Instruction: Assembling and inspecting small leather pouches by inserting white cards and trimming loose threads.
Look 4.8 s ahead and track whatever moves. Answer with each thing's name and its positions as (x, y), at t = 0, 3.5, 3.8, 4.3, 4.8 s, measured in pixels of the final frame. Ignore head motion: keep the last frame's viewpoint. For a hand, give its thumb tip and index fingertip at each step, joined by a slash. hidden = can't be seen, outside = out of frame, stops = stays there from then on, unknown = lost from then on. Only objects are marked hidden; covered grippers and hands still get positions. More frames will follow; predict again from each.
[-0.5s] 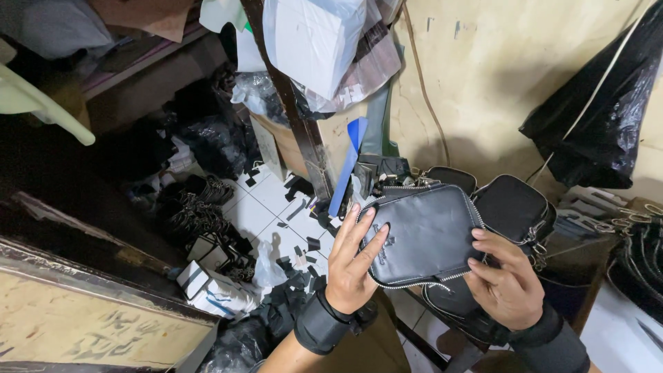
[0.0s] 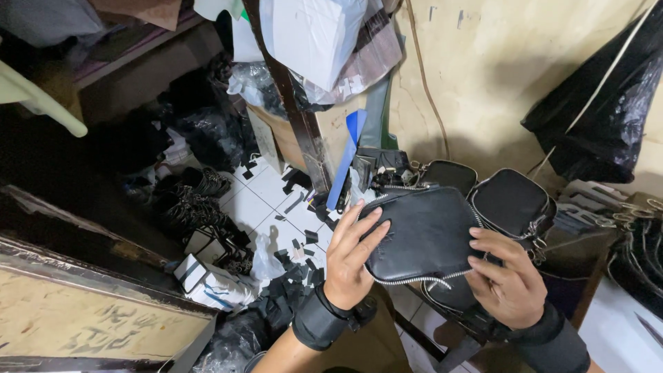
black leather zipper pouch: (420, 235) (398, 226) (403, 229) (409, 238) (407, 240)
red-handled scissors: (652, 331) (633, 325) (522, 312) (514, 314) (509, 315)
left hand: (360, 241)/(387, 225) (403, 263)/(417, 249) (402, 269)/(422, 254) (408, 273)/(429, 259) (405, 267)/(427, 259)
right hand: (469, 271)/(471, 263) (631, 369)/(646, 315) (519, 341)/(548, 348) (519, 347)/(528, 341) (520, 347)/(527, 341)

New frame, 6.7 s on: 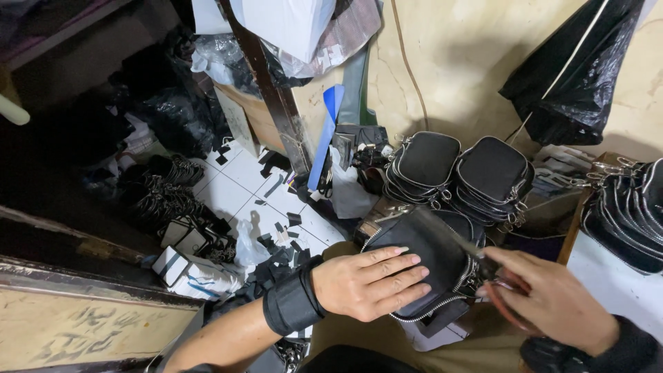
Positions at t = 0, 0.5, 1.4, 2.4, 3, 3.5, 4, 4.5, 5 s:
black leather zipper pouch: (418, 262) (428, 264) (490, 260) (662, 198) stops
red-handled scissors: (487, 264) (604, 295) (651, 321) stops
black leather zipper pouch: (456, 228) (456, 228) (456, 228) (456, 228) (437, 237) (477, 221) (479, 204) (487, 208) (476, 218)
left hand: (406, 296)/(430, 287) (403, 287)/(427, 277) (453, 265)/(452, 235) (374, 226)/(375, 210) (362, 231)/(362, 218) (408, 228)/(387, 188) (428, 204)/(427, 189) (436, 213)/(436, 208) (432, 216)/(435, 212)
right hand: (486, 294)/(480, 248) (597, 318)/(618, 291) (536, 277)/(538, 285) (523, 231)/(543, 217) (418, 275)/(419, 265) (500, 213)/(506, 213) (498, 188)/(508, 176) (461, 211)/(449, 208) (457, 218)/(446, 217)

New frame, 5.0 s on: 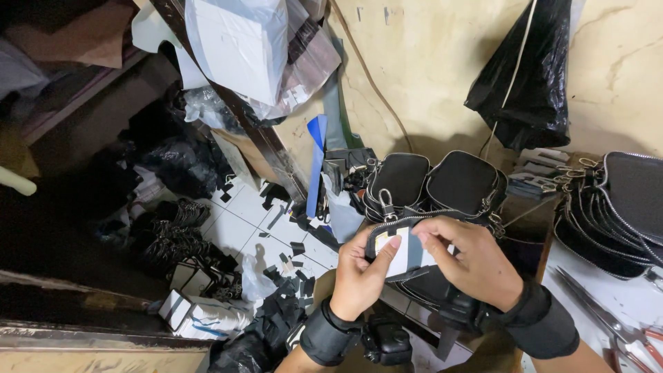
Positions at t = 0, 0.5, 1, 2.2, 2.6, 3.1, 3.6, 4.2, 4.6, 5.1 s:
black leather zipper pouch: (410, 248) (409, 253) (407, 258) (403, 261) stops
left hand: (398, 239)/(403, 234) (400, 244)/(404, 237) (400, 247)/(403, 239) (392, 250)/(398, 243) stops
right hand: (425, 238)/(417, 237) (419, 236)/(416, 226) (428, 236)/(425, 239) (420, 240)/(413, 235) (415, 242)/(410, 236) (413, 242)/(409, 236) (412, 242)/(409, 232) (410, 240)/(410, 231) (419, 245)/(407, 233) (415, 239)/(412, 238)

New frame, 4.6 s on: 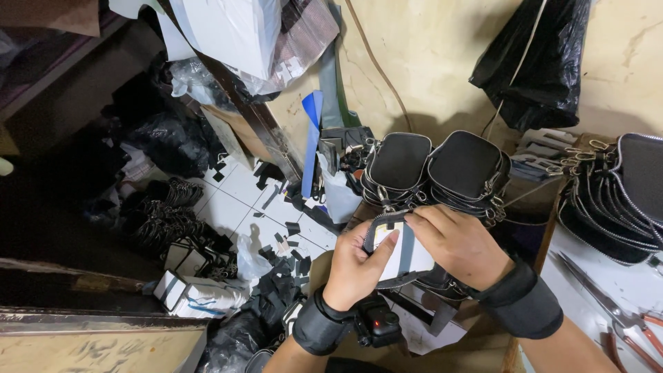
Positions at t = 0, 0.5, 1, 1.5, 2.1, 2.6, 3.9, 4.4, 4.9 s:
right hand: (423, 229)/(411, 217) (419, 224)/(417, 222) (414, 229)/(411, 228) (413, 224)/(411, 221) (410, 225)/(411, 219) (411, 230)/(409, 220) (416, 235)/(407, 223) (412, 230)/(408, 219) (413, 230)/(411, 227)

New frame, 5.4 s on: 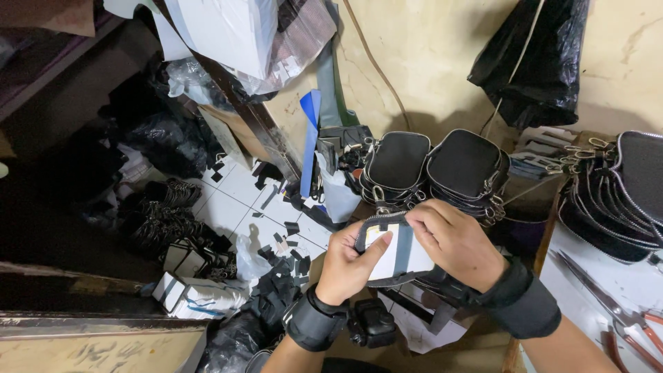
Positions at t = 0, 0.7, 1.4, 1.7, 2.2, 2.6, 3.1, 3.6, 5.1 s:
black leather zipper pouch: (402, 249) (399, 233) (401, 233) (404, 246) (400, 246) (399, 242) (397, 244) (401, 248) (398, 250)
right hand: (410, 221)/(408, 219) (419, 219)/(420, 211) (425, 215)/(426, 213) (426, 208)/(425, 207) (405, 235)/(411, 223) (413, 222)/(412, 219) (417, 222)/(409, 219) (409, 224)/(409, 225) (403, 228)/(404, 219)

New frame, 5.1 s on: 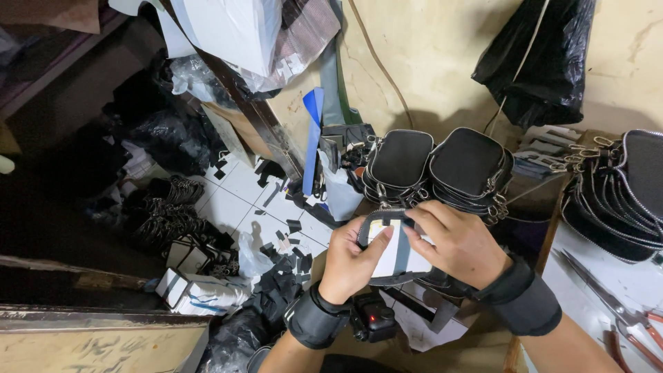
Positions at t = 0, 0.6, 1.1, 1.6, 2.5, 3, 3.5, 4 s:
right hand: (406, 226)/(408, 217) (428, 213)/(428, 205) (395, 237)/(397, 231) (413, 224)/(415, 208) (416, 216)/(416, 217) stops

